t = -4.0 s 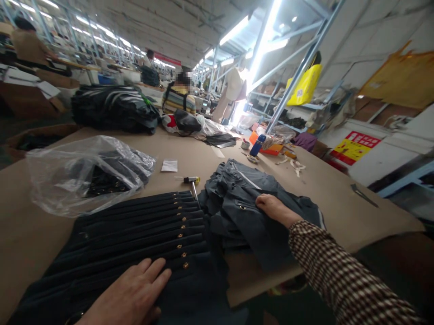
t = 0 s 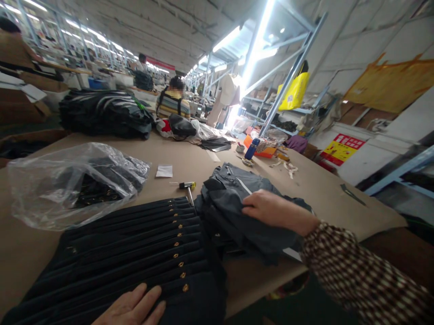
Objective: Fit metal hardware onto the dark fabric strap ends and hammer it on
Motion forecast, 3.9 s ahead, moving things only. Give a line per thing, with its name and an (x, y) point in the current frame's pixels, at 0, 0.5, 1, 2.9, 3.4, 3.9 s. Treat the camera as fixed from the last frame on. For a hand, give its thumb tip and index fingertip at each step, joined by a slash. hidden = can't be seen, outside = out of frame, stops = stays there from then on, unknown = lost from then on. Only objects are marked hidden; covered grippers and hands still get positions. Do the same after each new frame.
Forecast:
dark fabric panel with zipper: (248, 219) (233, 261) (233, 255) (176, 322) stops
dark fabric panel with zipper: hidden (249, 203) (249, 203) (249, 203) (246, 200) (234, 204)
right hand: (241, 210)/(245, 212) (237, 240)/(234, 245) (239, 225)/(236, 219) (233, 213)/(232, 217) (251, 195)/(254, 194) (233, 183)/(232, 185)

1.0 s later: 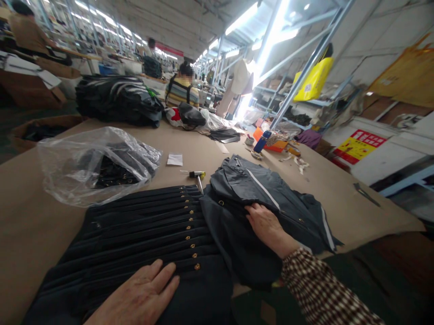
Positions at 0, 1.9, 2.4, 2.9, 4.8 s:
dark fabric panel with zipper: (241, 242) (194, 293) stops
dark fabric panel with zipper: (261, 191) (261, 191) (255, 191) (247, 193) outside
left hand: (138, 323)/(179, 283) (148, 307)/(188, 290) unknown
right hand: (249, 214)/(245, 209) (244, 203)/(242, 206) (261, 187)/(263, 186) (246, 172)/(244, 175) outside

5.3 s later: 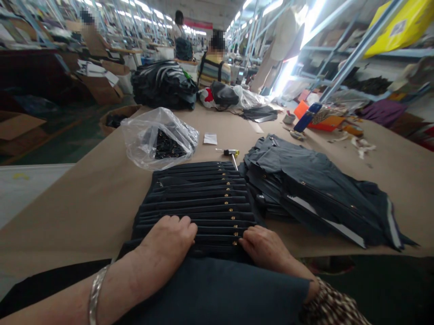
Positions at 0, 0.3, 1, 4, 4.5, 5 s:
dark fabric panel with zipper: (214, 280) (209, 268) (209, 268) hidden hidden hidden
left hand: (189, 237)/(191, 239) (200, 238)/(215, 221) (200, 238)/(214, 220) unknown
right hand: (242, 240)/(247, 249) (244, 225)/(246, 232) (220, 164)/(220, 163) unknown

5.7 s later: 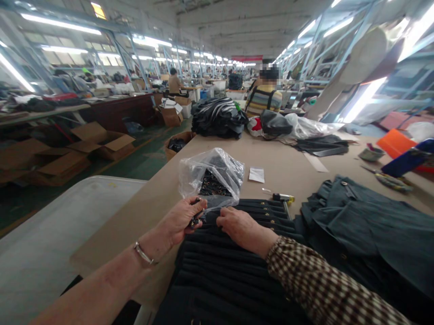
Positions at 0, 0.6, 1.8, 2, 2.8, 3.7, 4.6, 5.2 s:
handful of black and gold zipper pulls: (197, 215) (254, 190) (249, 194) (249, 193) (248, 192) (255, 199) stops
black and gold zipper pull: hidden (267, 189) (261, 197) (261, 198) hidden hidden hidden hidden
black and gold zipper pull: hidden hidden hidden hidden (256, 189) (265, 202) (263, 203) hidden
left hand: (211, 200)/(203, 207) (268, 193)/(266, 197) (260, 198)/(255, 198) unknown
right hand: (223, 228)/(222, 230) (272, 190)/(271, 193) (268, 204)/(263, 202) (268, 204)/(263, 201) (255, 192)/(255, 192) (271, 208)/(266, 209) (270, 210)/(266, 211) (264, 199)/(260, 199)

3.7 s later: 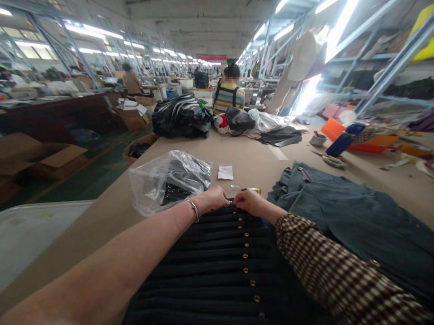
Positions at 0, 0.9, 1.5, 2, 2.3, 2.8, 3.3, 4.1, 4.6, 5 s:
black and gold zipper pull: hidden hidden hidden (228, 195) (232, 195) (234, 205) (233, 207) (233, 207) (232, 203) (230, 207)
left hand: (232, 204)/(226, 207) (230, 203)/(225, 204) (228, 201)/(228, 201) (234, 207)/(235, 205) (231, 199)/(230, 202) (230, 207)/(229, 211) (231, 207)/(225, 210) (229, 208)/(226, 211) (231, 210)/(227, 212) (228, 210)/(222, 212)
right hand: (239, 206)/(234, 207) (239, 207)/(235, 209) (229, 199)/(226, 199) (229, 191)/(229, 194) (235, 197)/(233, 195) (241, 211)/(236, 211) (240, 212)/(235, 213) (238, 212)/(235, 213) stops

